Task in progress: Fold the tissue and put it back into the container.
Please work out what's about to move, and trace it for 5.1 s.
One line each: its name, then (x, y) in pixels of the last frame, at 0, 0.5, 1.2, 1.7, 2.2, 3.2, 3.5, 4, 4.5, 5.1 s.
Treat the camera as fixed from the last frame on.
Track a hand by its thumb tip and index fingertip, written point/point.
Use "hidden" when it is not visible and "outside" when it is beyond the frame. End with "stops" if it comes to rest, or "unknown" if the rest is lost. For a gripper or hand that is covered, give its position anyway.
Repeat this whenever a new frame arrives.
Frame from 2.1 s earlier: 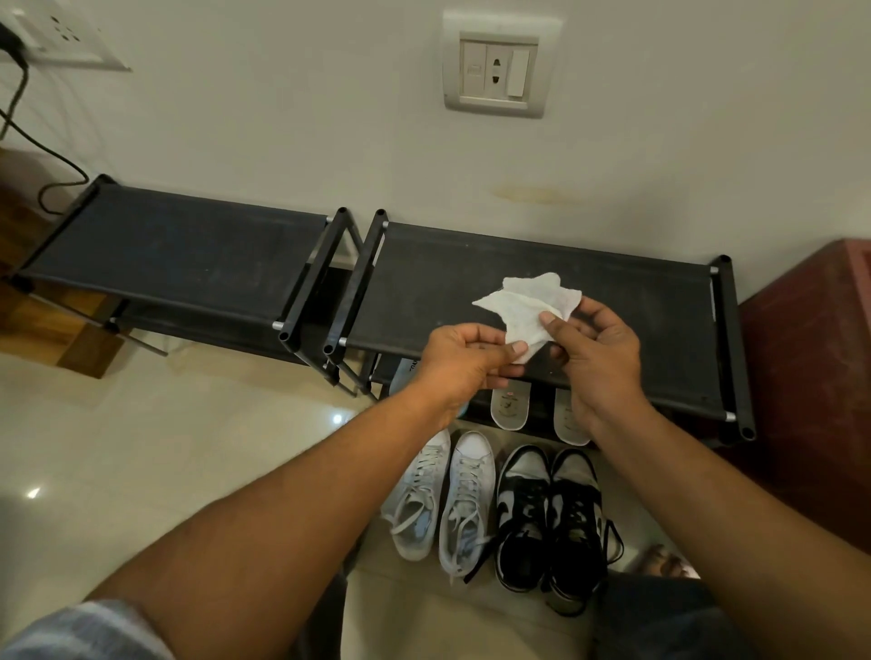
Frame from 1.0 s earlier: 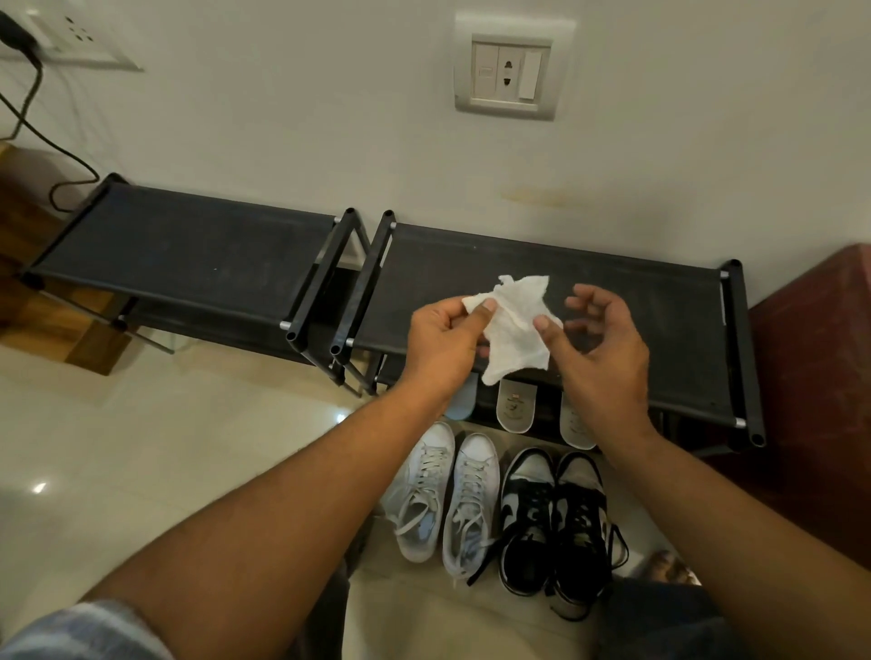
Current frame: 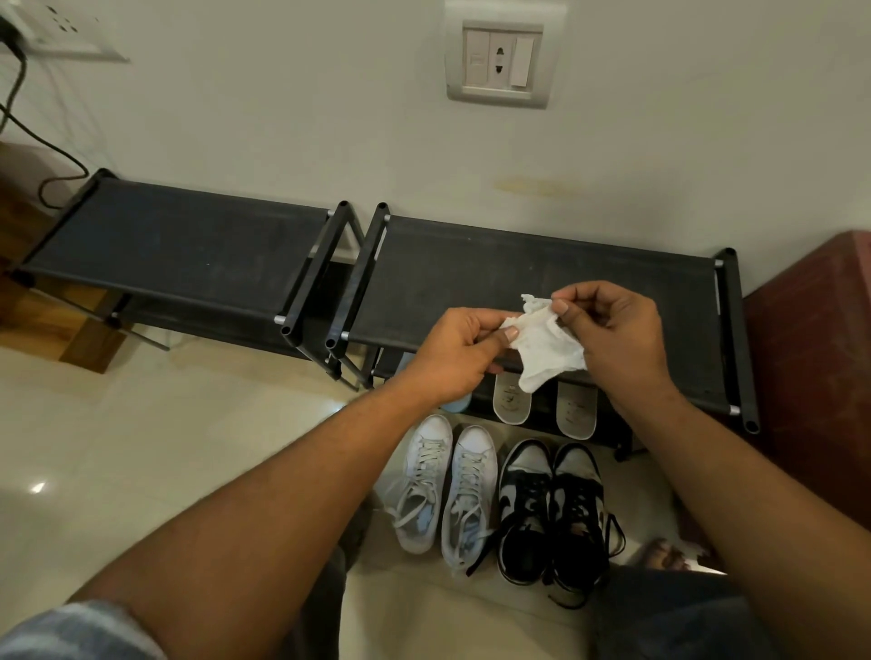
white tissue: (543, 343) (524, 338) (522, 331) (537, 319) (526, 310) (516, 304) (516, 316) (507, 318) (510, 318) (507, 325)
left hand: (507, 332)/(524, 320) (498, 318)/(515, 318) (484, 312)/(508, 314) (482, 318)/(504, 325) (487, 310)/(483, 308) (505, 323)/(489, 318) (506, 310)/(507, 317) (473, 301)/(471, 296) (502, 325)/(494, 299) (470, 313)/(489, 296)
right hand: (559, 306)/(557, 300) (524, 326)/(540, 308) (577, 281)/(559, 294) (557, 299)/(550, 297) (574, 287)/(561, 289) (529, 315)/(531, 295) (522, 328)/(524, 310) (548, 309)/(547, 293) (537, 316)/(535, 305) (553, 324)/(531, 322)

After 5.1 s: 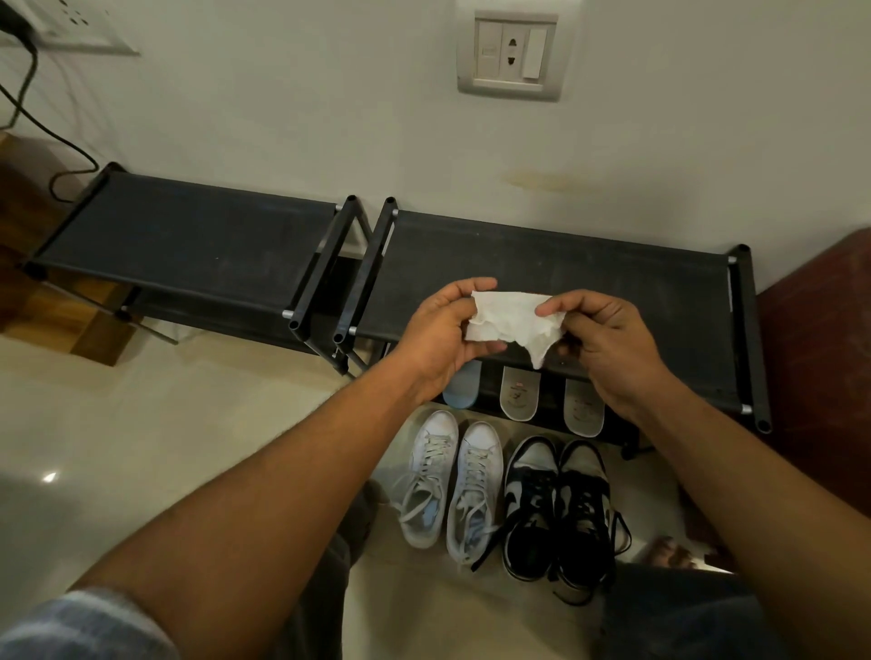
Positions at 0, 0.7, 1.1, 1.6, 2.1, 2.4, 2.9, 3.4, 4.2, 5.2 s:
white tissue: (516, 321) (526, 331) (518, 328) (528, 303) (530, 306) (528, 318) (531, 328) (521, 325) (526, 326) (547, 324)
left hand: (479, 309)/(497, 292) (508, 317)/(501, 307) (484, 299)/(489, 294) (506, 290)/(511, 314) (509, 303)/(500, 297) (511, 306)/(507, 295) (517, 315)/(515, 311) (494, 303)/(496, 305) (517, 315)/(514, 314) (533, 290)/(537, 309)
right hand: (562, 320)/(540, 318) (525, 336)/(521, 314) (526, 353)/(526, 320) (532, 329)/(536, 299) (535, 315)/(532, 306) (540, 319)/(534, 313) (534, 315)/(532, 316) (539, 318)/(537, 320) (537, 319)/(536, 320) (565, 313)/(559, 300)

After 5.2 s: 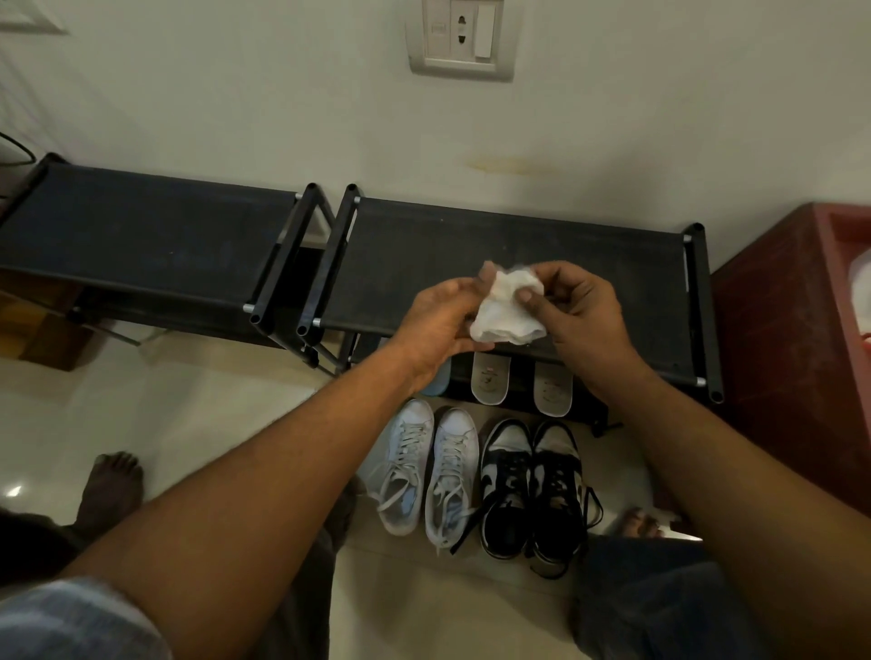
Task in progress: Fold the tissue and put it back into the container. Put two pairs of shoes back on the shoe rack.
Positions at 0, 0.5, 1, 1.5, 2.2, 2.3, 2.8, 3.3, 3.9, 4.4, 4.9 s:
white tissue: (508, 308) (611, 282) outside outside outside stops
left hand: (492, 274)/(499, 293) (592, 319)/(573, 300) (630, 339)/(619, 330) (635, 341)/(628, 334) (805, 328)/(792, 314) (865, 317)/(842, 299) (761, 355)/(748, 319) (490, 430)/(485, 401) (414, 560)/(408, 512) (408, 544)/(408, 509) (407, 525)/(409, 520)
right hand: (525, 295)/(519, 283) (613, 276)/(604, 268) outside outside outside outside (830, 305)/(831, 286) (525, 425)/(523, 397) (463, 552)/(466, 525) (435, 549)/(435, 527) (451, 540)/(446, 536)

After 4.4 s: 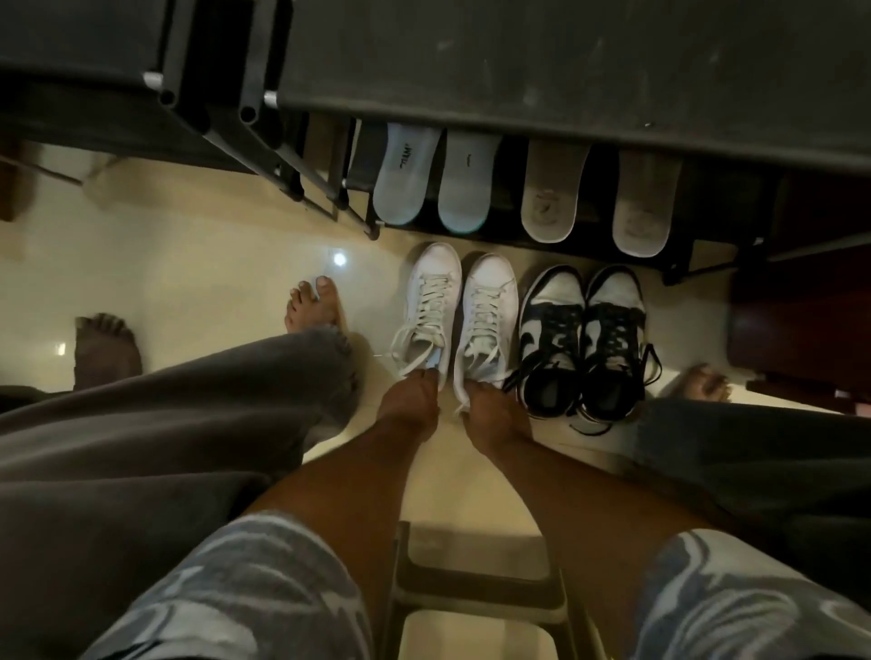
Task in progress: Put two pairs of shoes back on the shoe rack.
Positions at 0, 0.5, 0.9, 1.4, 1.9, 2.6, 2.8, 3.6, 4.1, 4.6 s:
white sneaker: (430, 316) (429, 313) (421, 317) (391, 271) outside outside outside outside outside outside
white sneaker: (487, 327) (487, 325) (491, 329) (512, 300) outside outside outside outside outside outside
left hand: (434, 404)/(432, 369) (432, 386)/(434, 381) (428, 413)/(424, 393) (390, 459)/(397, 430) (364, 245)/(375, 182) (395, 82)/(381, 45) (396, 75)/(377, 33) (373, 75)/(359, 28) (391, 103)/outside (596, 403)/(591, 367)
right hand: (465, 411)/(464, 388) (482, 401)/(476, 396) (480, 420)/(474, 408) (475, 464)/(483, 444) (518, 250)/(517, 210) (496, 89)/(504, 54) (495, 91)/(496, 40) (490, 94)/(501, 40) (586, 165)/(611, 14) (665, 386)/(673, 336)

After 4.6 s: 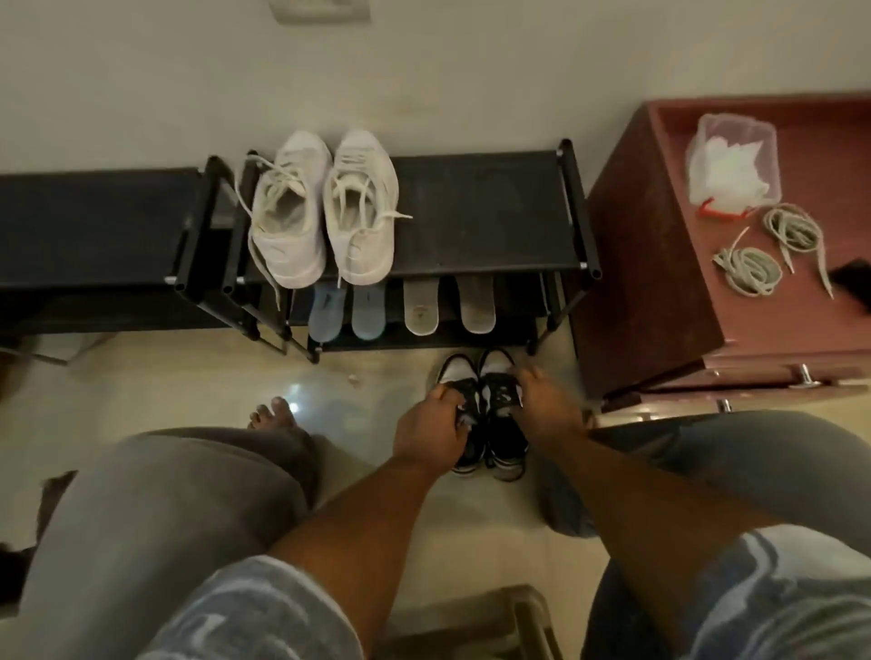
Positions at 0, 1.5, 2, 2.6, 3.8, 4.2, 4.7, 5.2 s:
black and white sneaker: (460, 406) (455, 398) (441, 404) (451, 417) (448, 208) (450, 190) stops
black and white sneaker: (504, 408) (501, 395) (500, 399) (531, 409) (531, 206) (524, 186) stops
left hand: (469, 421)/(463, 400) (454, 449)/(454, 450) (443, 470)/(444, 466) (437, 498)/(448, 492) (442, 289)/(442, 288) (445, 260)/(445, 260) (442, 248)/(443, 246) (450, 246)/(446, 242)
right hand: (514, 404)/(510, 371) (508, 451)/(504, 453) (502, 457)/(500, 457) (534, 484)/(522, 475) (530, 284)/(524, 271) (523, 252)/(510, 244) (525, 246)/(510, 226) (523, 243)/(508, 226)

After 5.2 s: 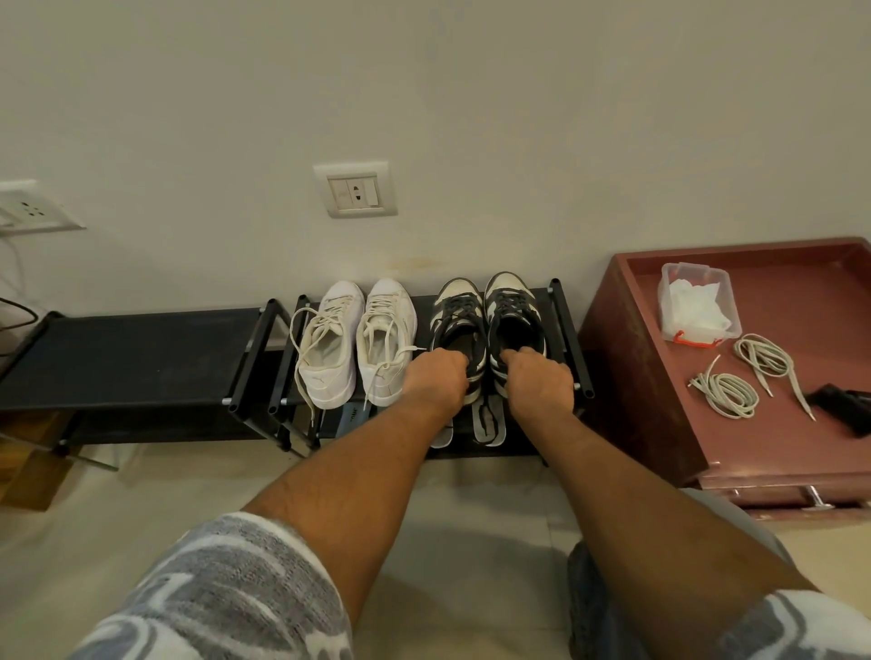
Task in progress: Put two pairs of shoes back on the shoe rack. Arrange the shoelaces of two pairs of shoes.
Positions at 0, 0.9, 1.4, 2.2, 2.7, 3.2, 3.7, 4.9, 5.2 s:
black and white sneaker: (459, 333) (455, 332) (415, 308) stops
white shoelace: (325, 320) (325, 320) (325, 320) (300, 333) (288, 301) (281, 265) (268, 245) (270, 230) (279, 234)
left hand: (458, 377)/(456, 373) (456, 374)/(455, 356) (350, 359)/(339, 345) (292, 331)/(281, 319) (279, 289)/(282, 279) (258, 240)/(263, 231) (250, 216)/(246, 198) (244, 197)/(249, 195) (259, 207)/(266, 208)
right hand: (519, 376)/(506, 361) (517, 380)/(508, 359) (409, 357)/(408, 340) (312, 348)/(306, 345) (287, 289)/(286, 289) (274, 245)/(268, 239) (270, 225)/(256, 221) (261, 197)/(256, 190) (269, 200)/(265, 195)

